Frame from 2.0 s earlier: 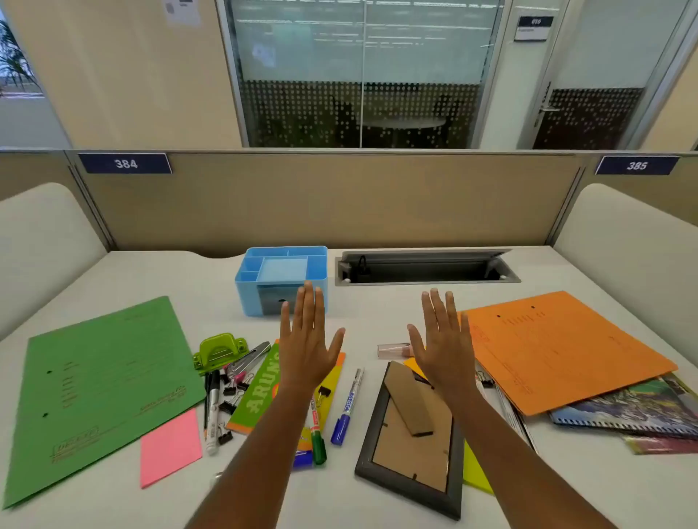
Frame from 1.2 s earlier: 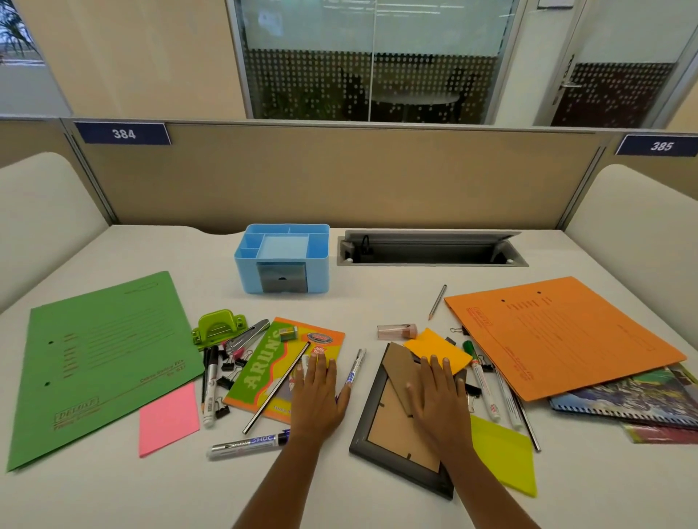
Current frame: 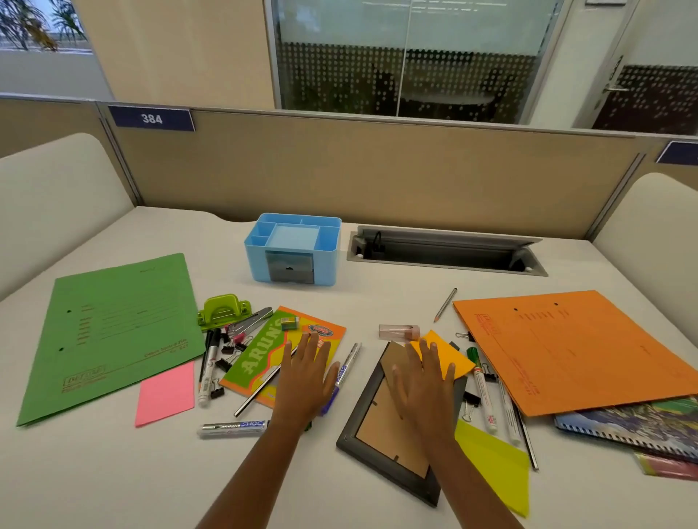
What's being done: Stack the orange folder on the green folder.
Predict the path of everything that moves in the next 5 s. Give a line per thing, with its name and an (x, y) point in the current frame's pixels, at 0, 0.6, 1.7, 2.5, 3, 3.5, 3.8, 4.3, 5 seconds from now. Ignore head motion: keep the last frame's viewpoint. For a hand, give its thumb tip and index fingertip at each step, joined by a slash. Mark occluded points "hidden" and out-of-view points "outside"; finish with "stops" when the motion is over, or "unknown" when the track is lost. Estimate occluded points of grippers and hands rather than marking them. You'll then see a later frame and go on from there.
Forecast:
orange folder: (569, 348) (566, 343) (314, 199) (176, 220) (175, 238) (188, 243) (184, 241) stops
left hand: (332, 354)/(321, 375) (340, 338)/(340, 342) (201, 229)/(238, 237) (125, 254)/(123, 250) (130, 269)/(124, 268) (145, 269)/(136, 268) (143, 278)/(129, 266) (134, 299)/(131, 290) (84, 318)/(61, 314)
right hand: (403, 354)/(406, 363) (551, 394)/(580, 405) (356, 250)/(359, 234) (228, 259)/(238, 250) (226, 271)/(237, 266) (229, 283)/(240, 277) (220, 282)/(233, 274) (198, 319)/(212, 324) (166, 323)/(179, 308)

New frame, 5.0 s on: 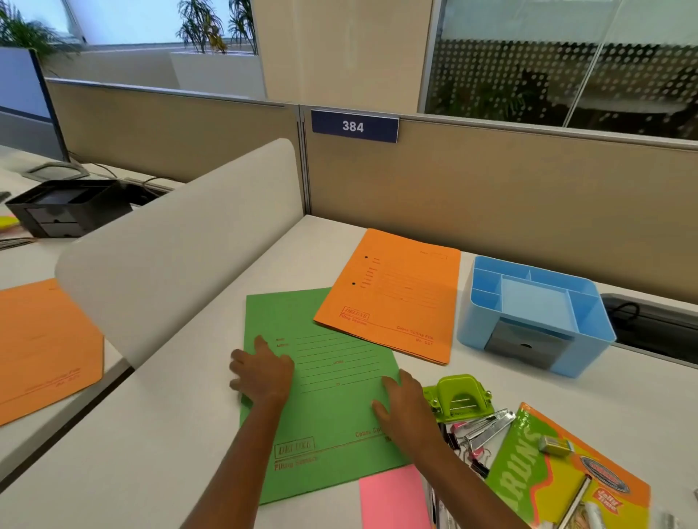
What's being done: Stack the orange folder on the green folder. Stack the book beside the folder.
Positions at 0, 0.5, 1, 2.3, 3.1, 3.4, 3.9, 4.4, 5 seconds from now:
green folder: (322, 387) (303, 367) (314, 272) (397, 290) (402, 284) (402, 283) (404, 284) (407, 289) (407, 289)
yellow and green book: (567, 478) (567, 478) (567, 478) (567, 478) (567, 478) (567, 478) (567, 478) (567, 478) (577, 515)
left hand: (281, 358)/(257, 345) (247, 284)/(230, 269) (253, 208)/(250, 193) (331, 326)/(320, 324) (335, 315)/(319, 305) (336, 313)/(326, 307) (347, 327)/(329, 312) (455, 402)/(451, 374) outside/(517, 506)
right hand: (374, 392)/(381, 369) (360, 386)/(372, 359) (387, 354)/(387, 344) (436, 341)/(452, 331) (428, 348)/(439, 337) (426, 346)/(436, 336) (438, 349)/(444, 328) (562, 457)/(550, 440) (567, 505)/(544, 503)

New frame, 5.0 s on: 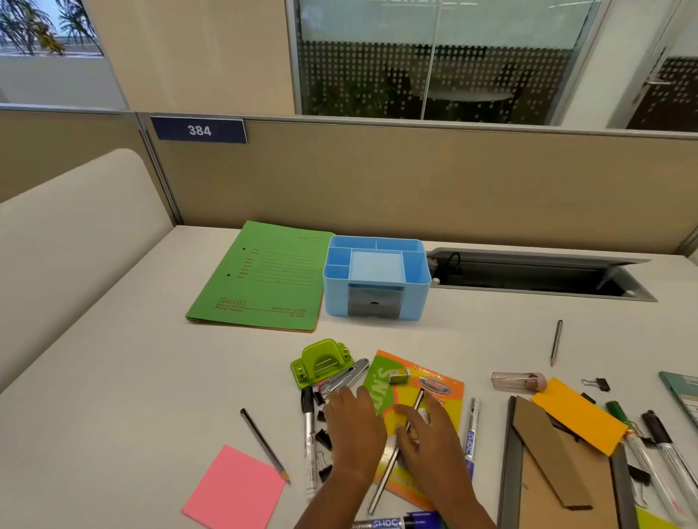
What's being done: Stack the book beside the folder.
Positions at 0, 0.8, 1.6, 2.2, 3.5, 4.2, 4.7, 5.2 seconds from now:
yellow and green book: (406, 420) (418, 400) (304, 329) (192, 372) (220, 384) (219, 378) stops
left hand: (388, 464)/(370, 431) (388, 369)/(386, 369) (264, 322)/(267, 319) (137, 356)/(142, 351) (182, 385)/(176, 378) (226, 376)/(206, 361) (417, 372)/(407, 359) (585, 431)/(561, 387)
right hand: (399, 416)/(392, 422) (462, 399)/(461, 380) (350, 365)/(344, 358) (210, 438)/(201, 423) (239, 422)/(248, 381) (282, 396)/(278, 373) (465, 398)/(456, 381) (612, 443)/(600, 424)

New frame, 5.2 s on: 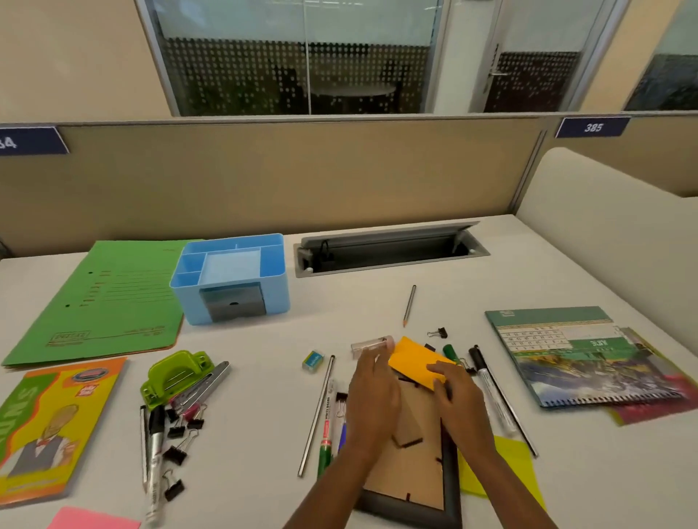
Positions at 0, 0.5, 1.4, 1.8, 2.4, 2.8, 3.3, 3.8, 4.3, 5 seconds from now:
pink and grey book: (657, 395) (657, 395) (657, 395) (641, 386) (655, 376) (684, 283) (443, 281) (300, 335) (111, 397) (35, 437)
spiral desk calendar: (576, 354) (576, 354) (547, 344) (547, 342) (552, 334) (541, 335) stops
left hand: (397, 377)/(392, 344) (555, 483)/(547, 432) (495, 352)/(499, 325) (562, 397)/(552, 379) (558, 386)/(557, 383) (557, 349)/(575, 376) (428, 303)/(414, 288) (263, 334)/(271, 333) (61, 390)/(70, 392) outside
right hand: (437, 381)/(428, 367) (569, 415)/(563, 395) (521, 415)/(543, 428) (643, 399)/(649, 396) (681, 365)/(697, 380) outside (482, 306)/(478, 304) (348, 347)/(344, 332) (163, 417)/(158, 402) (67, 471)/(76, 457)

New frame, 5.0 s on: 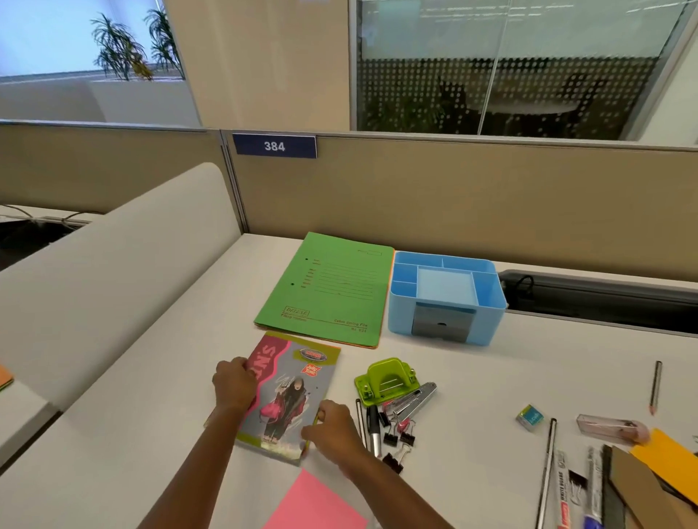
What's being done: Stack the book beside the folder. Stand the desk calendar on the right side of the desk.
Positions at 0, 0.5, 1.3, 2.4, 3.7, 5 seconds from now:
pink and grey book: (284, 395) (283, 392) (279, 379) stops
left hand: (248, 372)/(246, 371) (252, 368)/(245, 368) (403, 394)/(392, 366) outside outside outside
right hand: (302, 435)/(305, 423) (305, 429)/(311, 410) (462, 430)/(443, 415) outside outside outside

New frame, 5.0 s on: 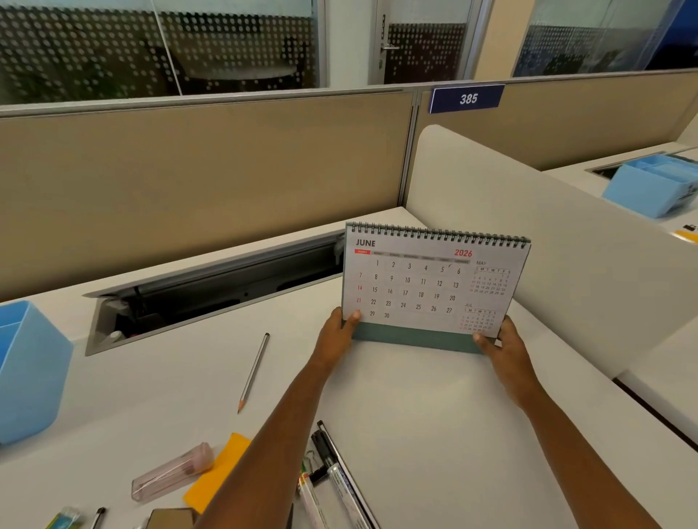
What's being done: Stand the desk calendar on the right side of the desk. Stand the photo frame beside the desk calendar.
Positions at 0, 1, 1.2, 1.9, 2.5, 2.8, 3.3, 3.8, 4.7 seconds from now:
dark photo frame: (172, 519) (172, 519) (172, 519) (172, 519) outside outside outside outside (179, 472)
left hand: (357, 312)/(354, 309) (359, 329)/(346, 307) (346, 344)/(340, 320) (183, 493)/(197, 473) outside outside/(124, 483) outside/(107, 509) (117, 510)/(101, 520) (85, 493)/outside
right hand: (475, 334)/(482, 311) (482, 345)/(503, 319) (490, 358)/(522, 333) (327, 512)/(307, 488) outside/(255, 526) outside/(236, 528) outside/(250, 513) outside/(241, 512) outside/(222, 485)

